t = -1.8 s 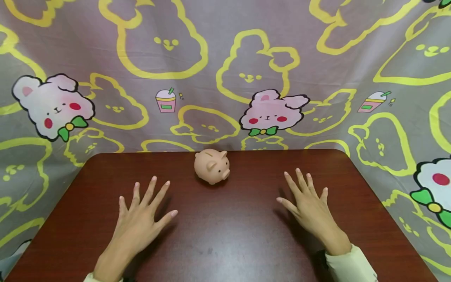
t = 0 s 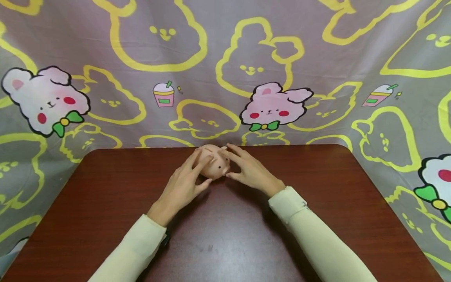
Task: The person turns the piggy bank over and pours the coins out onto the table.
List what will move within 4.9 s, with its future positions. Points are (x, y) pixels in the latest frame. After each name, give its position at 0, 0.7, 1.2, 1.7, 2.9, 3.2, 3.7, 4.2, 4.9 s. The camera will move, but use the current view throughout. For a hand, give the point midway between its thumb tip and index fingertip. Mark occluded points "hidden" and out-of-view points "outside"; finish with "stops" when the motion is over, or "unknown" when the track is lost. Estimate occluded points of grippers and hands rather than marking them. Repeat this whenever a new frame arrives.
pink piggy bank: (213, 162) (213, 162) (213, 163) (215, 166) (222, 174) (222, 175) (221, 177) (224, 174) (225, 177)
left hand: (210, 168) (211, 166) (213, 168) (215, 176) (219, 184) (217, 183) (214, 183) (216, 182) (219, 186)
right hand: (223, 164) (220, 163) (220, 165) (222, 171) (223, 175) (222, 174) (224, 180) (227, 181) (227, 184)

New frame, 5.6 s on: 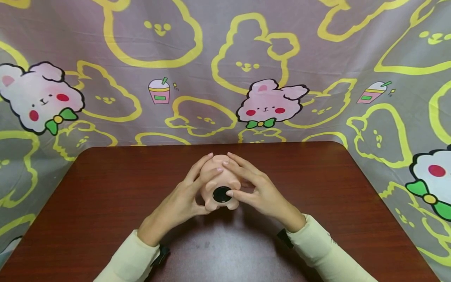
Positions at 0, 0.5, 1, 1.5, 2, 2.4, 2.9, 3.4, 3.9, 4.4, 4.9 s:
right hand: (226, 178) (226, 180) (226, 183) (224, 189) (224, 190) (223, 191) stops

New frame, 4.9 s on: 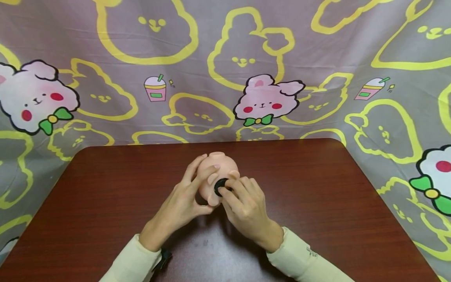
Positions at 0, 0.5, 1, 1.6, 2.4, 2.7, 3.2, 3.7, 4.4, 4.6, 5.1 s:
black round stopper: (222, 187) (225, 186) (237, 180) (278, 171) (292, 169) stops
right hand: (218, 191) (222, 189) (238, 185) (279, 174) (293, 169) (294, 170) (295, 169) (294, 168) (290, 166) (283, 167) (244, 170)

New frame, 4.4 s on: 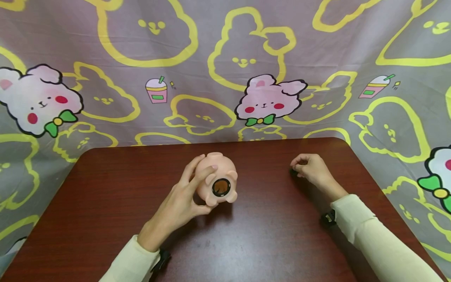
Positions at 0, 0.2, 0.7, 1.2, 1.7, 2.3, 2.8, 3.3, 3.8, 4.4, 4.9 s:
pink piggy bank: (216, 178) (217, 179) (217, 181) (219, 183) (222, 186) (223, 188) (223, 188) (224, 186) (220, 182) stops
left hand: (215, 190) (215, 190) (214, 192) (217, 197) (218, 197) (218, 191) (214, 184) (218, 179) (216, 177) (215, 180) (215, 183)
right hand: (292, 167) (285, 168) (245, 172) (228, 177) (227, 179) (225, 194) (226, 199) (226, 196) (223, 193) (229, 179) (228, 184)

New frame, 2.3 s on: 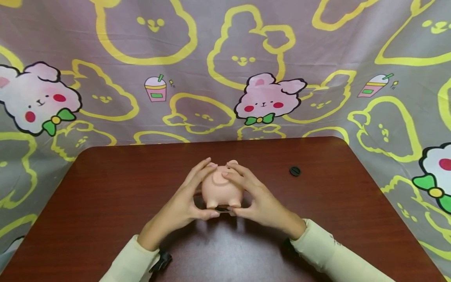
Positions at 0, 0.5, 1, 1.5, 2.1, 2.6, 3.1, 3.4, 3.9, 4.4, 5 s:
left hand: (217, 190) (213, 182) (218, 178) (216, 176) (215, 178) (215, 182) (220, 188) (217, 189) (215, 192) (216, 190) (217, 196)
right hand: (224, 193) (225, 198) (225, 194) (222, 192) (229, 178) (228, 183) (224, 187) (225, 187) (228, 189) stops

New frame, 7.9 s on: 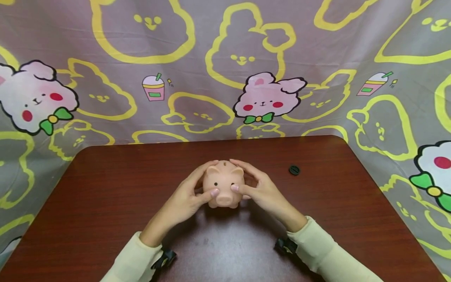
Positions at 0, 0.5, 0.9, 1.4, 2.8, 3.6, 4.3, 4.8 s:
pink piggy bank: (224, 184) (223, 183) (221, 178) (226, 175) (227, 179) (225, 176) (227, 174) (226, 179)
left hand: (219, 176) (218, 181) (216, 187) (219, 186) (216, 180) (221, 174) (225, 180) (218, 181)
right hand: (230, 173) (227, 178) (225, 186) (232, 182) (229, 176) (235, 173) (236, 175) (229, 179)

